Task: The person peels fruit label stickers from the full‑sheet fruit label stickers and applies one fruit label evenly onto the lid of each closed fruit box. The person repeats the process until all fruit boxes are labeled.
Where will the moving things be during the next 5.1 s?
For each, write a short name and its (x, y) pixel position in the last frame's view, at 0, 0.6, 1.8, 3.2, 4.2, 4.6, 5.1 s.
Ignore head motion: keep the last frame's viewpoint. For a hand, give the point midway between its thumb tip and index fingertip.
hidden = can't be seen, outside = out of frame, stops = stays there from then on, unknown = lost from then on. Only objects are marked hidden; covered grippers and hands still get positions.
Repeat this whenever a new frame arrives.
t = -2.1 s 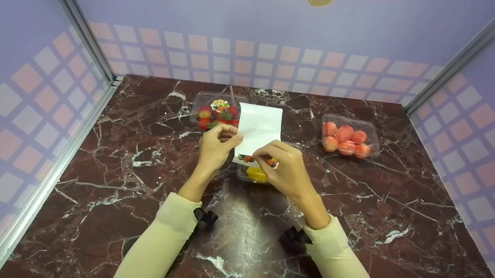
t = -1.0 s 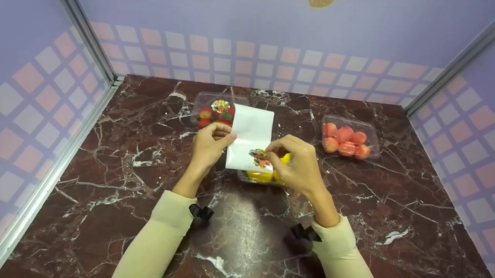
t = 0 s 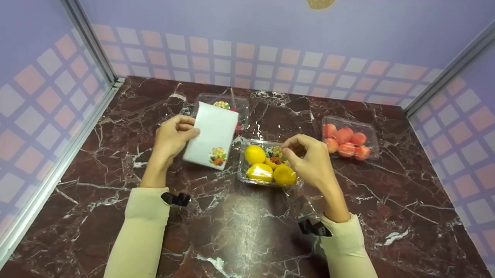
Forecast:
white sticker sheet: (211, 136) (193, 136) (163, 142) (165, 146) stops
left hand: (195, 124) (174, 123) (143, 131) (182, 118) (270, 145) stops

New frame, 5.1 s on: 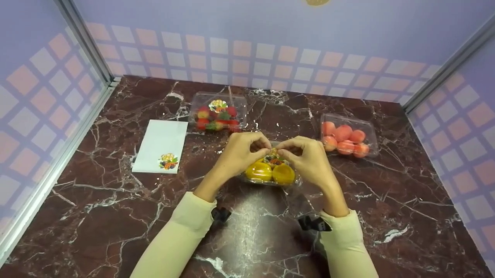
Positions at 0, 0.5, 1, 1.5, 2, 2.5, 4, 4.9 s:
left hand: (267, 146) (266, 145) (266, 145) (264, 145) (265, 146) (264, 147) (264, 147) (262, 136)
right hand: (275, 147) (275, 145) (276, 146) (275, 147) (274, 146) (274, 146) (272, 146) (278, 137)

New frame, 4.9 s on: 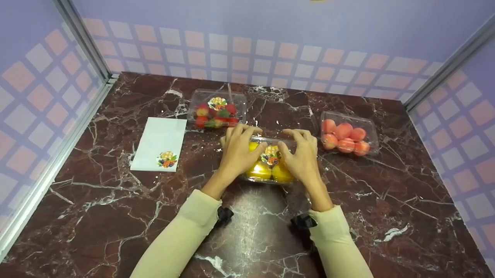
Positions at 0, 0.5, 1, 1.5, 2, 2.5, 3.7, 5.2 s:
right hand: (278, 135) (278, 135) (276, 137) (276, 139) (279, 137) (274, 140) (280, 142) (277, 146)

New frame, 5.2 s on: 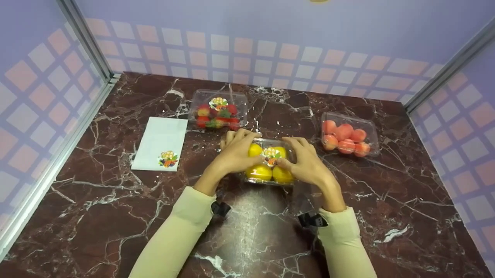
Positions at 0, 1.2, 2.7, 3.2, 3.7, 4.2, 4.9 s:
colorful fruit label sticker: (271, 157) (270, 157) (285, 129) (284, 117) (282, 111) stops
clear box of lemons: (269, 161) (269, 161) (282, 134) (283, 123) (280, 117) stops
left hand: (260, 143) (239, 146) (262, 126) (265, 116) unknown
right hand: (277, 146) (299, 154) (307, 129) (304, 119) (301, 112) (300, 111) (360, 108)

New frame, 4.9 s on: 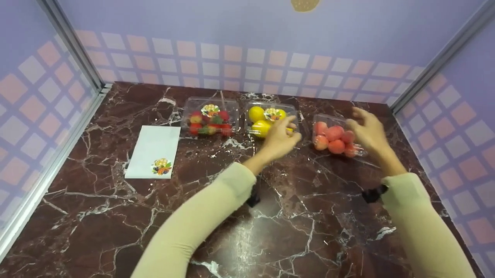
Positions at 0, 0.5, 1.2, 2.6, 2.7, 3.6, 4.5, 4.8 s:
clear box of peaches: (338, 137) (338, 137) (338, 139) (314, 164) (310, 165) (270, 164) (261, 163) (261, 162)
left hand: (294, 122) (314, 132) (318, 137) (290, 156) (286, 159) (245, 158) (235, 158) (228, 155)
right hand: (347, 111) (369, 128) (360, 136) (340, 162) (336, 164) (295, 163) (286, 163) (291, 161)

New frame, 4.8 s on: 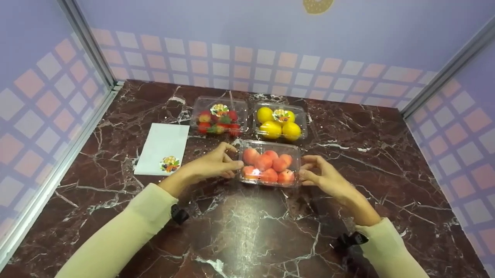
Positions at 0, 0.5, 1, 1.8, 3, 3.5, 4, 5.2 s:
white sticker sheet: (162, 148) (162, 148) (162, 148) (163, 150) (160, 131) (184, 109) (240, 121) (258, 145)
left hand: (236, 155) (190, 134) (153, 140) (141, 147) (143, 132) (163, 118) (215, 127) (239, 135)
right hand: (299, 162) (308, 157) (291, 161) (281, 162) (281, 157) (279, 146) (271, 140) (272, 143)

